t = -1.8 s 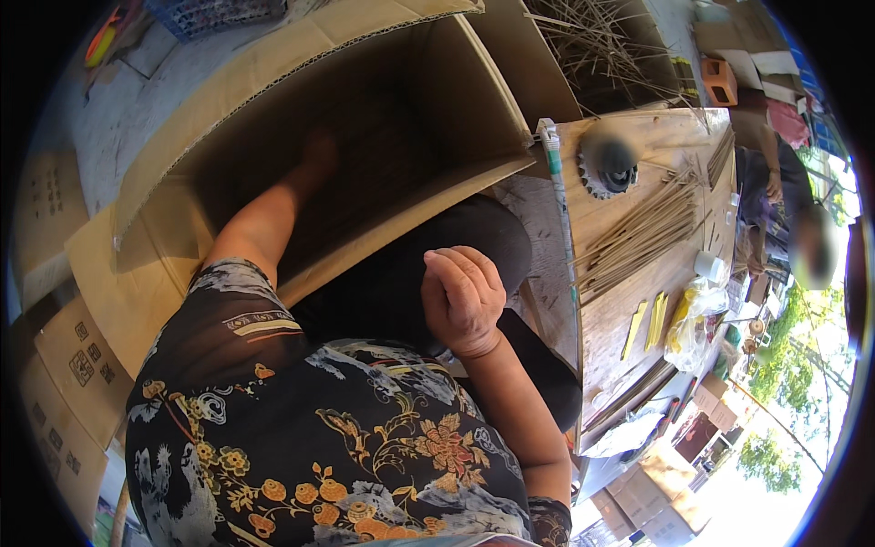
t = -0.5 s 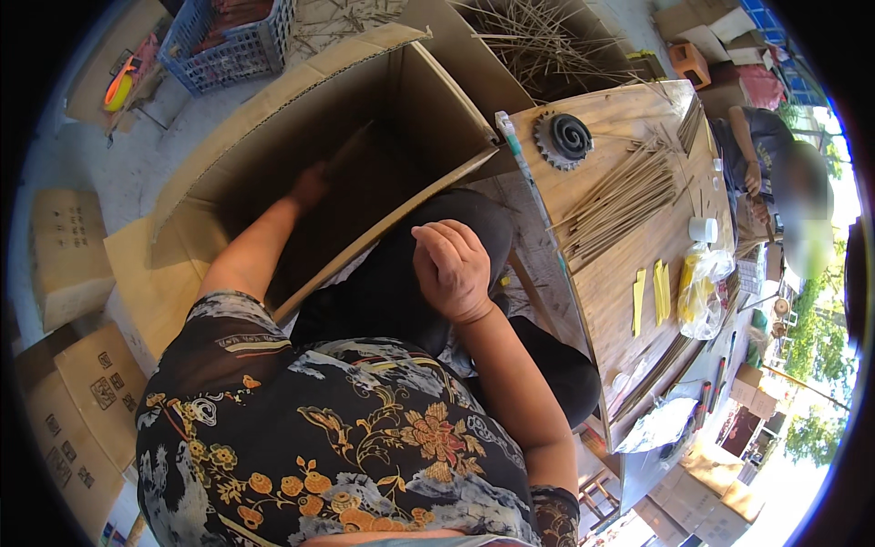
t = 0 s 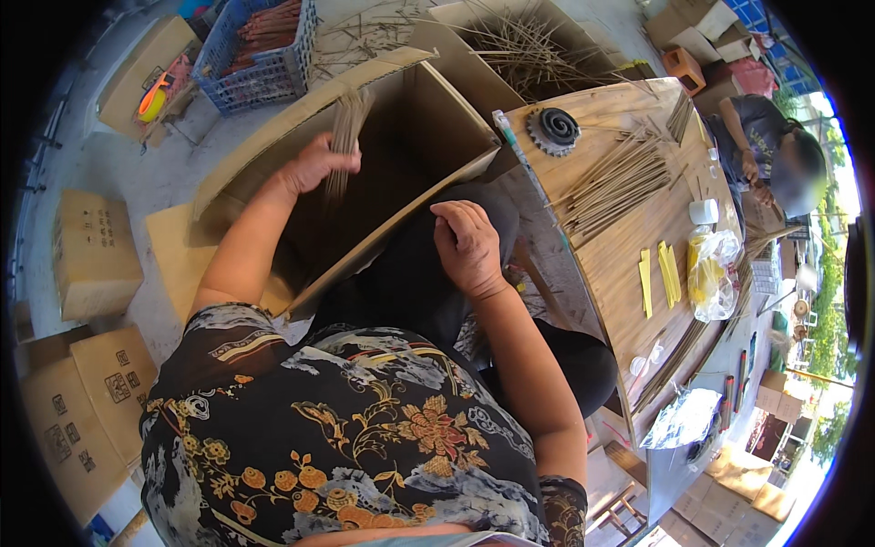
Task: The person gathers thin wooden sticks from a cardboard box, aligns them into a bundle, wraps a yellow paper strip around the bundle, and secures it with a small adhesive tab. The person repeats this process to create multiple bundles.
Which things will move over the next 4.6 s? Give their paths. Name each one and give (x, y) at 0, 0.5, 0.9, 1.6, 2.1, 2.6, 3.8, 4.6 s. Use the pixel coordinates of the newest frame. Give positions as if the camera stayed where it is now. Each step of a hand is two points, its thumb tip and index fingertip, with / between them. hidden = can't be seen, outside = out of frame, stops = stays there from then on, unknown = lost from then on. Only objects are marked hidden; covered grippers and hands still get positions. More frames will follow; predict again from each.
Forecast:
bundle of thin wooden sticks: (343, 144) (318, 58) (511, 128) (519, 186) (485, 141) (427, 91) (511, 177) (742, 247)
left hand: (357, 160)/(357, 154) outside (575, 46)/(568, 50) (529, 75)/(522, 79) (459, 35)/(457, 39) (375, 22)/(383, 25) (475, 63)/(476, 71) (748, 315)/(757, 298)
right hand: (445, 224)/(440, 209) (461, 227)/(474, 202) (457, 280)/(530, 205) (548, 338)/(555, 337) (575, 347)/(572, 344) (625, 369)/(618, 368) (659, 286)/(622, 243) (664, 255)/(679, 252)

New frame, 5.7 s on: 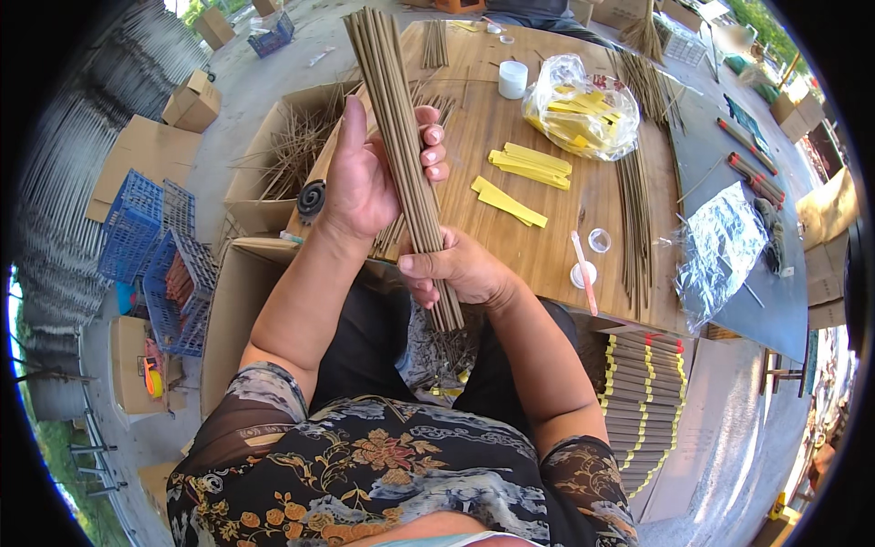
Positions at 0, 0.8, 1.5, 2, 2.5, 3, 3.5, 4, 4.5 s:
bundle of thin wooden sticks: (406, 171) (416, 115) (418, 126) (398, 128) (396, 207) (394, 232) (401, 232) (405, 240) (423, 272)
left hand: (369, 101)/(433, 113) (393, 168)/(408, 100) (467, 150)/(446, 128) (446, 143)/(431, 140) (395, 155)/(398, 155) (396, 172)/(398, 178) (409, 185)/(409, 194) (413, 191)/(412, 213) (444, 231)/(436, 252)
right hand: (403, 264)/(413, 264) (417, 224)/(428, 220) (424, 209)/(441, 171) (415, 212)/(435, 181) (399, 278)/(411, 274) (390, 296)/(403, 301) (398, 300)/(411, 305) (440, 249)/(437, 254) (474, 138)/(456, 123)

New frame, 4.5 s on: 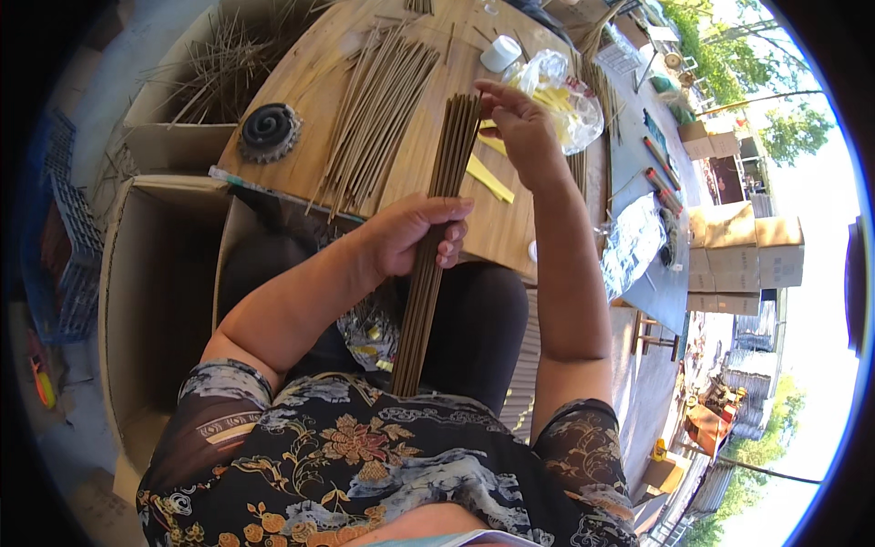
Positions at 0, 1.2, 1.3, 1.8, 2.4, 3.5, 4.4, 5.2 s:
bundle of thin wooden sticks: (435, 239) (423, 233) (425, 231) (405, 199) (403, 219) (403, 214) (399, 205) (397, 208)
left hand: (468, 200)/(453, 220) (455, 182)/(443, 199) (456, 183)/(445, 200) (423, 133)/(414, 152) (417, 137)/(413, 149) (422, 141)/(417, 149) (415, 125)/(414, 134) (408, 123)/(413, 133)
right hand: (495, 107)/(478, 85) (623, 10)/(605, 0) outside (444, 198)/(427, 198) (393, 277)/(396, 287) (385, 267)/(397, 269) (389, 263)/(405, 265) (383, 264)/(393, 270)

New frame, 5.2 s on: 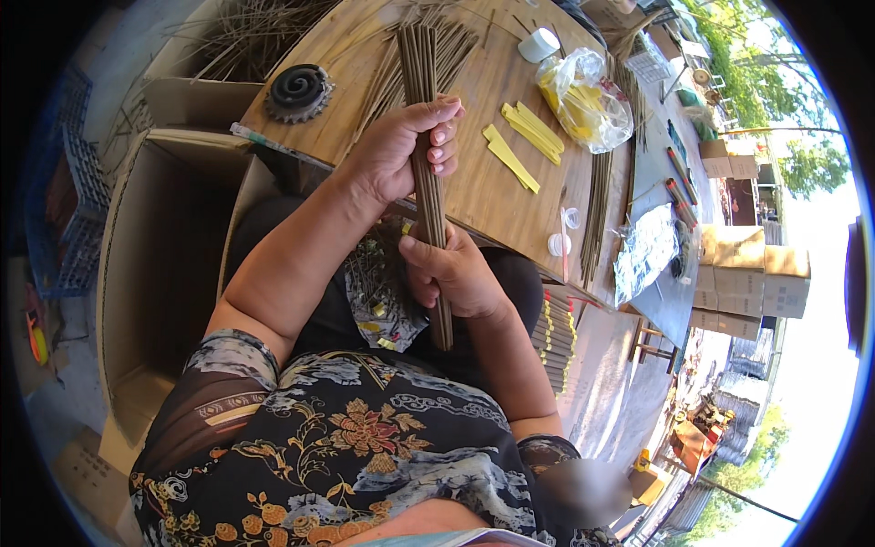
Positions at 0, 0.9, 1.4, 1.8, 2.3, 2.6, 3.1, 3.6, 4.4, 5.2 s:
bundle of thin wooden sticks: (428, 185) (427, 181) (578, 107) (574, 107) (481, 194) (462, 271) (442, 300) (442, 319) (422, 296) (422, 324)
left hand: (450, 101)/(452, 111) (449, 99)/(448, 105) (635, 157)/(624, 103) (597, 148)/(584, 141) (540, 130)/(527, 138) (528, 171)/(513, 184) (510, 214)/(500, 230) (515, 236)/(496, 247) (476, 207)/(466, 225) (469, 225)/(451, 254)
right hand: (406, 240)/(415, 247) (403, 234)/(411, 236) (467, 180)/(482, 150) (484, 145)/(492, 122) (438, 243)/(447, 259) (425, 311)/(433, 321) (404, 343)/(418, 338) (404, 358)/(416, 350) (395, 344)/(417, 340) (392, 361)/(405, 355)

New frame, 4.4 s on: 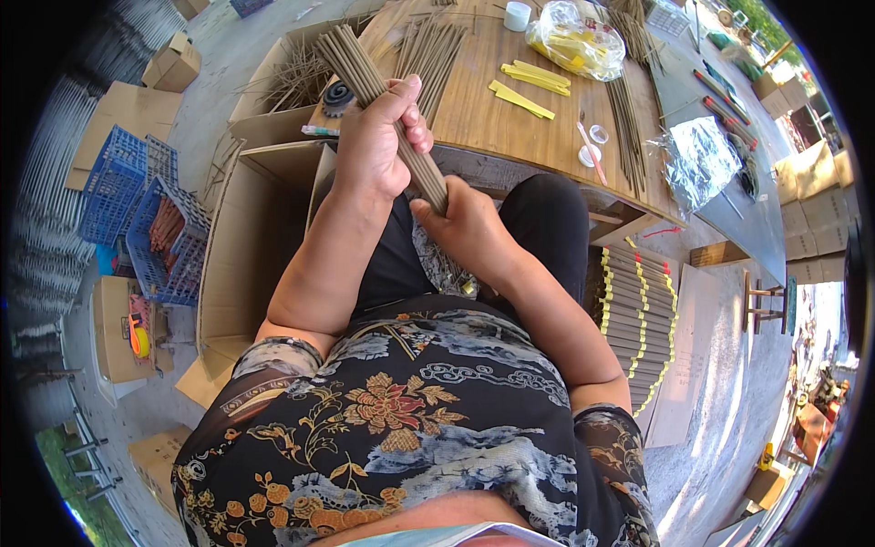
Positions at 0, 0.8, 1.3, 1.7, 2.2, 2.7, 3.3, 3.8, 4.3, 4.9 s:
bundle of thin wooden sticks: (410, 153) (410, 168) (407, 167) (406, 167) (394, 142) (374, 138) (384, 141) (334, 133) (343, 128) (356, 125)
single thin wooden stick: hidden hidden hidden hidden hidden hidden (427, 190) (496, 137) (471, 78) (471, 78)
left hand: (408, 76)/(410, 90) (397, 79)/(395, 98) (394, 79)/(401, 89) (387, 80)/(394, 89) (403, 89)/(400, 116) (370, 85)/(380, 114) (359, 81)/(374, 106) (289, 83)/(299, 103) (313, 76)/(320, 106) (349, 79)/(358, 113)
right hand: (411, 213)/(433, 213) (406, 222)/(424, 226) (405, 220)/(428, 222) (404, 223)/(426, 224) (420, 204)/(441, 199) (418, 195)/(441, 177) (427, 188)/(439, 181) (498, 151)/(507, 153) (413, 92)/(419, 98) (387, 198)/(410, 188)

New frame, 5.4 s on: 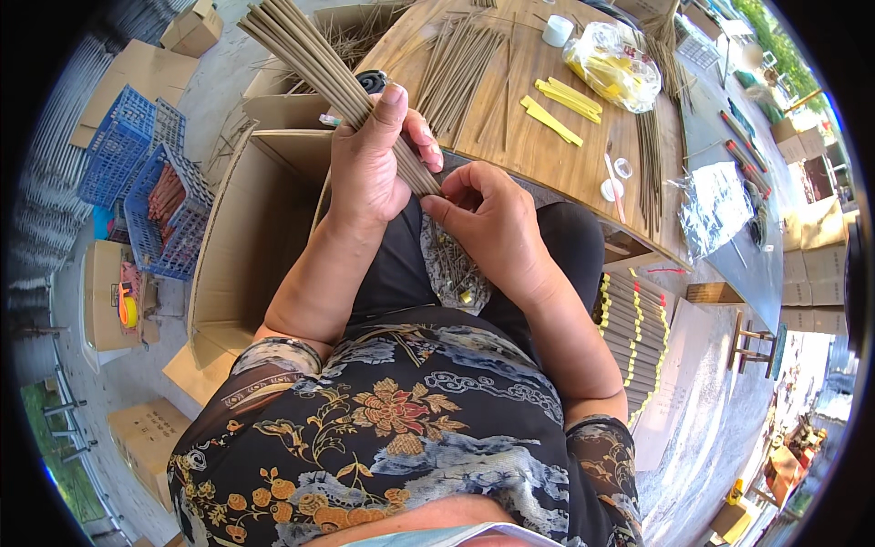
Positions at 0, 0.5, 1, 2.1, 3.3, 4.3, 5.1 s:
bundle of thin wooden sticks: (383, 134) (401, 146) (346, 128) (453, 53) (522, 49) (527, 27) (513, 38)
a few thin wooden sticks: hidden (437, 197) (486, 178) hidden hidden hidden hidden
yellow paper strips: (551, 120) (551, 120) (551, 120) (571, 141) (586, 117) stops
left hand: (391, 88)/(403, 119) (392, 85)/(407, 114) (302, 65)/(318, 92) (477, 23)/(467, 53) (585, 29)/(562, 35) outside/(569, 7) (570, 32)/(550, 45)
right hand: (435, 208)/(455, 198) (439, 205)/(451, 200) (519, 233)/(528, 232) (527, 102)/(527, 99) (494, 105)/(505, 104) (503, 88)/(515, 94) (493, 98)/(501, 89)

